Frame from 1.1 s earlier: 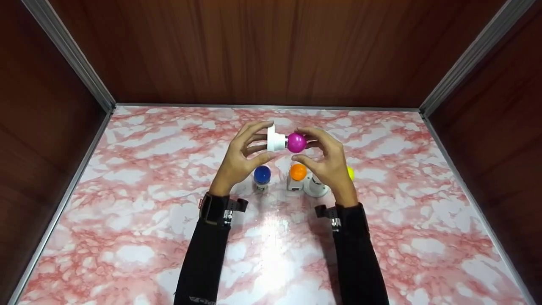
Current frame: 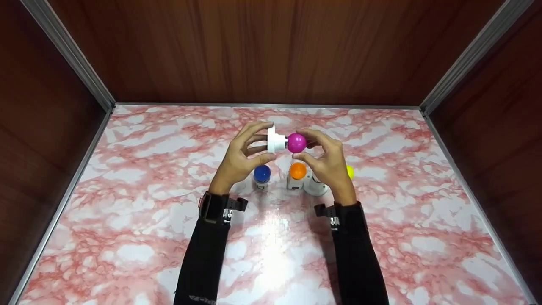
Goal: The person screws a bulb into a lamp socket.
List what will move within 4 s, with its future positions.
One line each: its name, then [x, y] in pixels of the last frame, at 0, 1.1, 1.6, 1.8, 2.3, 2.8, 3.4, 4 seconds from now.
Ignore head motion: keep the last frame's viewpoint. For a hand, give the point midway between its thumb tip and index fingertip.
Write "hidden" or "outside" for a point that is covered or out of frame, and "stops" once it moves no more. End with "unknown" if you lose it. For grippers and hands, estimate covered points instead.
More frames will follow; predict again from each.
pink bulb in white round socket: [285, 141] [259, 151] [249, 156] [244, 158] [241, 169] [250, 173] [259, 173] [259, 176]
blue bulb in white socket: [262, 176] [262, 176] [262, 176] [262, 176] [260, 177] [271, 174] [281, 176] [280, 176]
left hand: [278, 137] [263, 151] [252, 158] [247, 160] [244, 168] [253, 174] [262, 175] [262, 178]
right hand: [299, 140] [276, 141] [267, 148] [266, 159] [266, 170] [278, 168] [288, 168] [288, 170]

